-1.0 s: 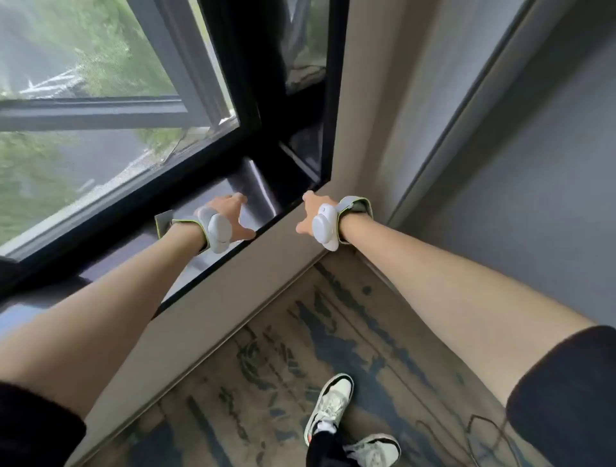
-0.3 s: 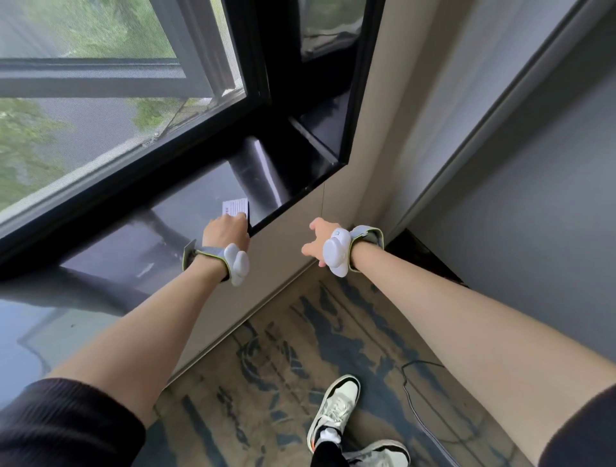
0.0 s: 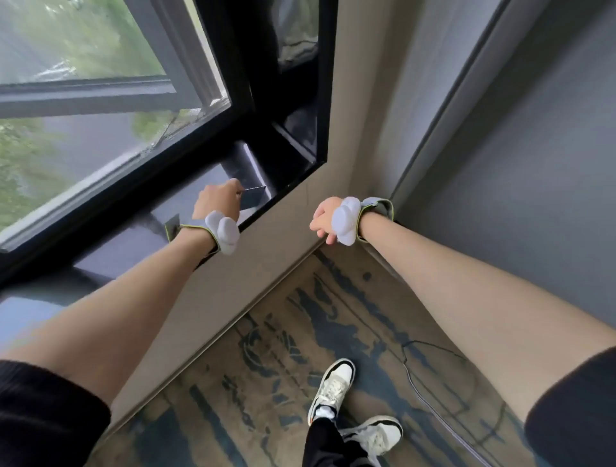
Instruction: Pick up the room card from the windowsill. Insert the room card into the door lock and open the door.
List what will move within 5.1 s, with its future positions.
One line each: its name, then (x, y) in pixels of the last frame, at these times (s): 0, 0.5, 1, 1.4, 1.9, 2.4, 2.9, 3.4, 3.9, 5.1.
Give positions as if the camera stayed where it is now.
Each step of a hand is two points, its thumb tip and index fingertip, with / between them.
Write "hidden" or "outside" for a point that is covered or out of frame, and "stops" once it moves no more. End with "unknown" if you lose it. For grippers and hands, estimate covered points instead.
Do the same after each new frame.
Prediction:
blue room key card: (251, 189) (504, 98) outside hidden hidden hidden hidden hidden hidden outside
gray door with electronic lock: (534, 183) (534, 183) (534, 183) (534, 183) (534, 183) (534, 183) (534, 183) (534, 183) outside outside
left hand: (227, 194)/(238, 191) (481, 71)/(477, 64) outside unknown
right hand: (318, 226)/(317, 233) (597, 152)/(597, 154) outside outside outside outside outside outside outside outside

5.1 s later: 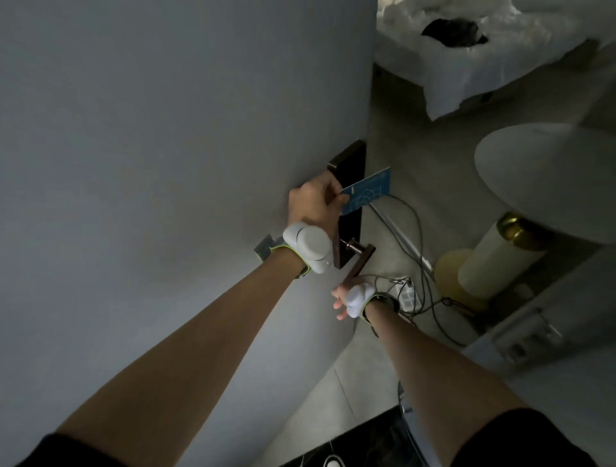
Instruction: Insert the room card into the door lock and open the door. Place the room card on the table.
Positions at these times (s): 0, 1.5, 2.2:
blue room key card: (366, 191) (341, 120) (480, 155)
gray door with electronic lock: (183, 202) (193, 115) (193, 115)
bronze lever door handle: (358, 267) (272, 204) hidden
left hand: (340, 196)/(339, 198) (325, 109)/(324, 110) (404, 134)/(395, 134)
right hand: (336, 288)/(333, 291) (355, 121)/(356, 125) (485, 165)/(482, 163)

